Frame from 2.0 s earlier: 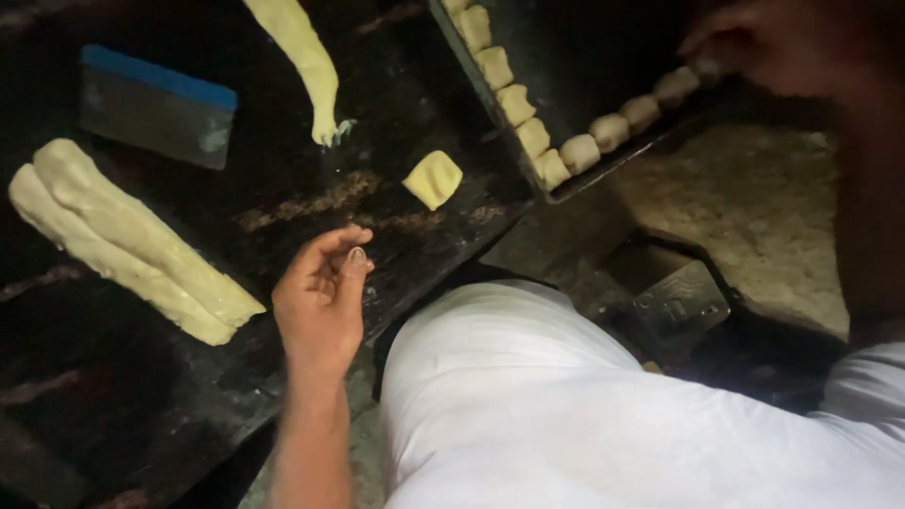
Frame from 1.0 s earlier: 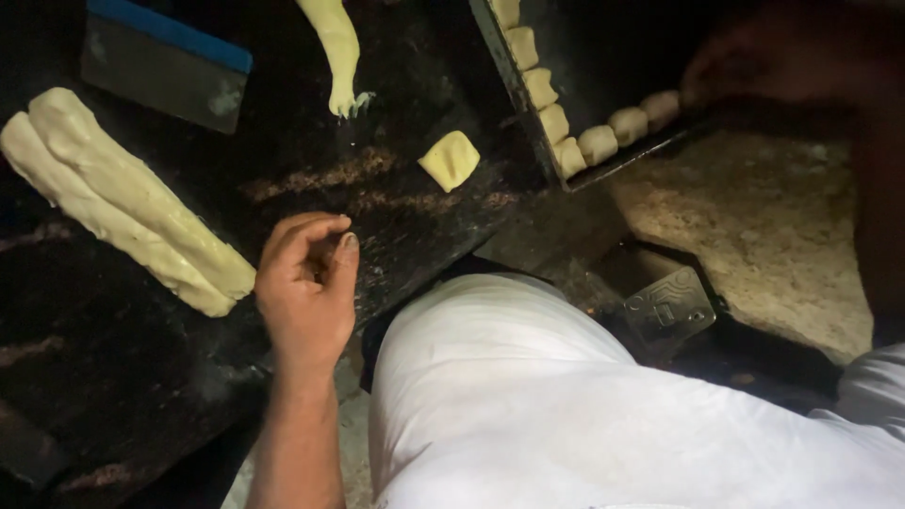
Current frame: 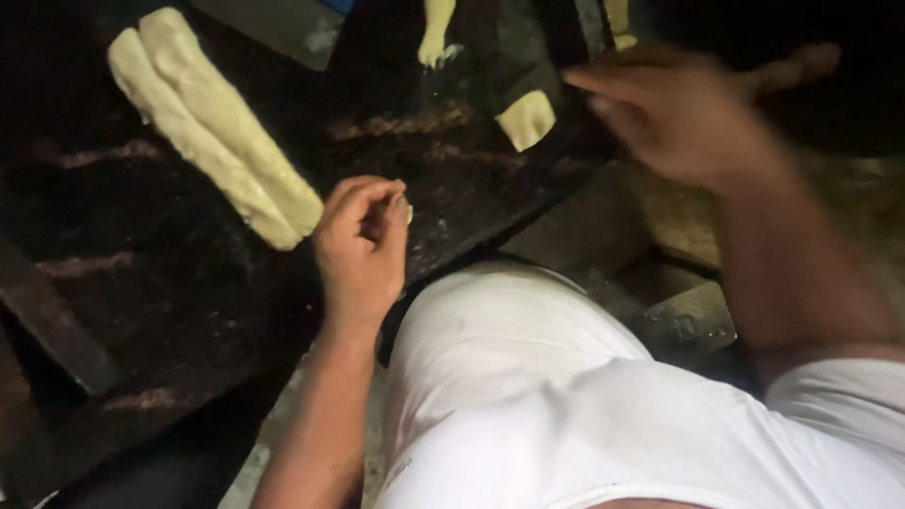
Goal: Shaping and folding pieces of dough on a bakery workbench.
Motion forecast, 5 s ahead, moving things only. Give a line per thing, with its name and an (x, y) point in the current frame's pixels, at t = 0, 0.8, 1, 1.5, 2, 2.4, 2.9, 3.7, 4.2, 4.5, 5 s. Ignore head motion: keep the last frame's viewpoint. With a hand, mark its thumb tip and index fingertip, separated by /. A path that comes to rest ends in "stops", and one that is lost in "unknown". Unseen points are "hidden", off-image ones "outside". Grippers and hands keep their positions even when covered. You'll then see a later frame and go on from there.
small dough piece: (526, 120) (306, 311) (308, 326) (326, 324) (284, 283) (261, 268) (337, 260) (687, 114) (847, 86) (838, 65) hidden
left hand: (399, 199)/(396, 188) (399, 230)/(419, 218) (401, 247)/(400, 229) (425, 254)/(436, 234) (377, 234)/(370, 198) (349, 221)/(338, 190) (421, 224)/(418, 190) (444, 206)/(427, 143) (397, 208)/(400, 187) (367, 215)/(370, 193) (292, 246)/(286, 229)
right hand: (596, 113)/(574, 73) (418, 286)/(397, 234) (432, 255)/(427, 238) (454, 231)/(439, 235) (456, 214)/(447, 206) (432, 88)/(430, 83) (442, 246)/(429, 221) (701, 111)/(691, 96) (891, 76)/(879, 69) (877, 59)/(865, 65) (595, 44)/(569, 13)

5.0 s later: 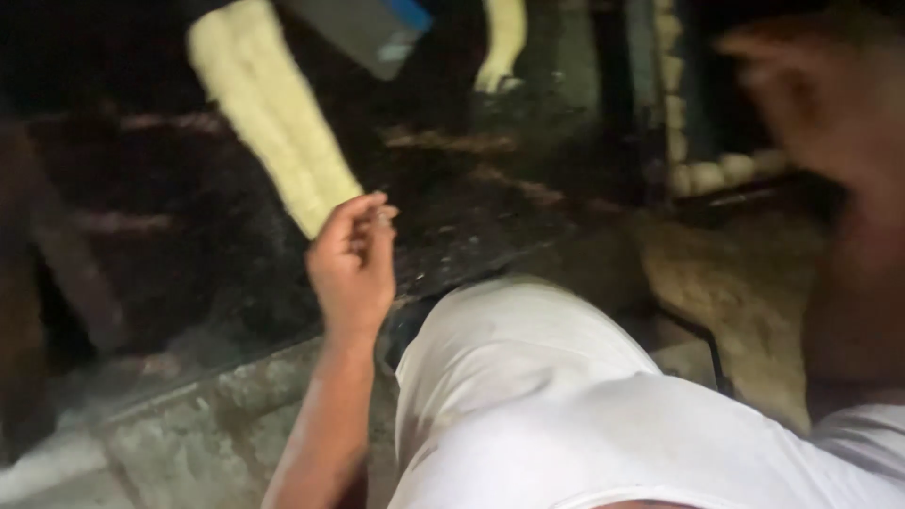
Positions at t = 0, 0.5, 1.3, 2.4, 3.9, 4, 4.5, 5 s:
long dough strip: (294, 113) (343, 74) (494, 174) (498, 165) (315, 252) (311, 246) (305, 246) (304, 255)
blue-handled dough scraper: (368, 28) (368, 28) (368, 28) (368, 28) outside outside (386, 190) (520, 162)
left hand: (381, 217)/(378, 200) (354, 233)/(340, 214) (425, 227)/(427, 202) (424, 208)/(415, 178) (304, 234)/(277, 207) (309, 233)/(280, 208) (307, 222)/(285, 201) (301, 216)/(283, 197)
right hand: (699, 92)/(677, 59) outside (588, 172)/(608, 114) (484, 214)/(492, 153) outside outside (372, 186)/(365, 156) (493, 157)/(508, 141)

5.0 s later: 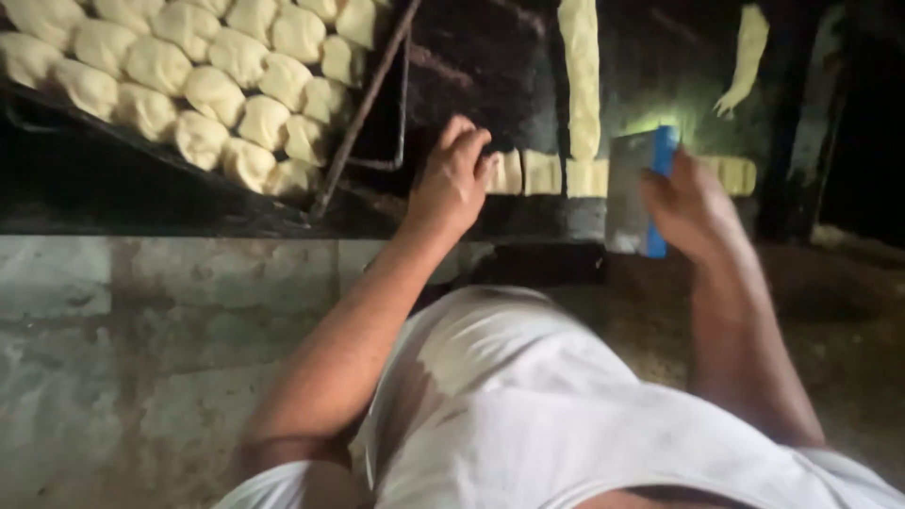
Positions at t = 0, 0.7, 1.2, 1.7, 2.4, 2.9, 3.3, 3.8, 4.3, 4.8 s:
long dough strip: (605, 175) (725, 163) stops
blue-handled dough scraper: (641, 191) (697, 178) (694, 68) (688, 56) (677, 27) stops
small dough piece: (505, 173) (505, 173) (491, 155) (571, 120) (605, 175) (710, 178) (701, 192) (723, 196) (851, 216) (816, 220)
left hand: (485, 159)/(480, 135) (483, 148)/(478, 127) (478, 168)/(470, 152) (560, 140)/(543, 121) (585, 180)/(601, 172) (661, 202)/(644, 199) (643, 202)/(655, 191) (640, 219)/(637, 207) (625, 196)/(626, 168) (629, 181)/(635, 159)
right hand: (628, 178)/(640, 171) (717, 169)/(729, 169) (722, 53)/(725, 40) (600, 122)/(593, 115) (595, 211)/(612, 180) (685, 183)/(672, 168) (661, 240)/(683, 206) (675, 206)/(684, 189) (822, 227)/(823, 222) (784, 221)/(776, 216)

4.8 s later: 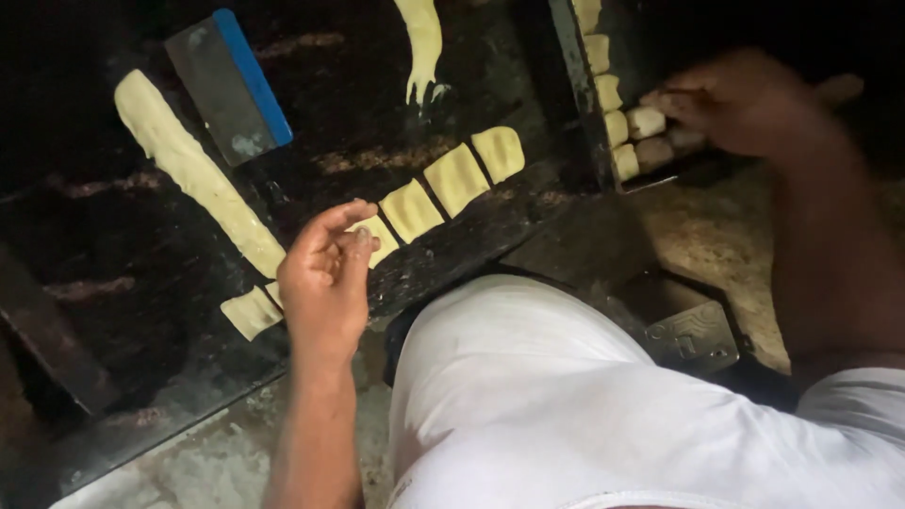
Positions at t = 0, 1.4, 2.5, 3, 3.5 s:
small dough piece: (646, 120) hidden (626, 97) stops
small dough piece: (250, 312) (276, 258) (350, 252) (400, 235) (467, 216)
left hand: (365, 233)/(359, 206) (301, 259)/(279, 228) (368, 255)/(359, 251) (421, 235)/(430, 205) (448, 240)/(410, 157)
right hand: (659, 105)/(656, 97) (472, 54)/(476, 50) (386, 224)/(370, 204) (438, 255)/(429, 229) (504, 208)/(488, 178)

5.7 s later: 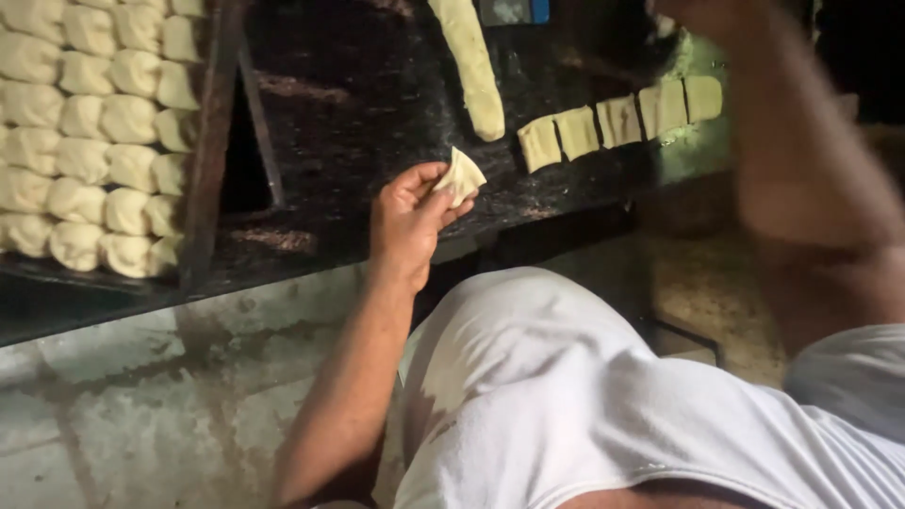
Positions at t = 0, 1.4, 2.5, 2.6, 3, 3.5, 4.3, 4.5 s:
small dough piece: (460, 177) (541, 169) (868, 103) outside outside outside stops
small dough piece: (539, 144) (539, 144) (539, 144) (539, 144) (539, 144) (539, 144) (539, 144) (585, 145)
left hand: (454, 190)/(453, 165) (540, 191)/(519, 187) (585, 186)/(583, 124) (573, 174)/(576, 133) (578, 170)/(583, 141) (576, 171)/(579, 145) (517, 141)/(517, 130) (530, 167)/(527, 144)

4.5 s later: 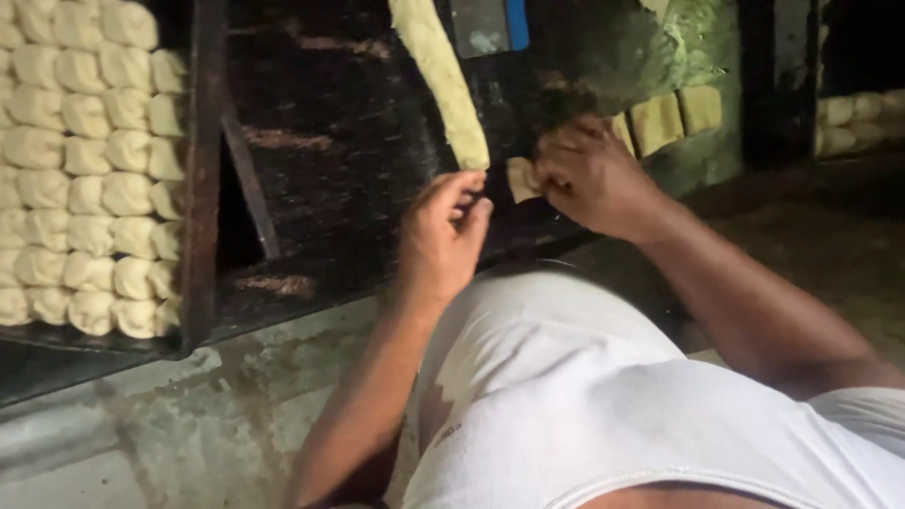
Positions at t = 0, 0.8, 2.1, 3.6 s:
small dough piece: (525, 178) (369, 196) (492, 196) (521, 212)
left hand: (483, 195)/(478, 171) (388, 203)/(373, 176) (499, 224)/(477, 223) (521, 221)/(513, 180)
right hand: (548, 187)/(544, 170) outside (523, 180)/(510, 158) (539, 223)/(532, 189)

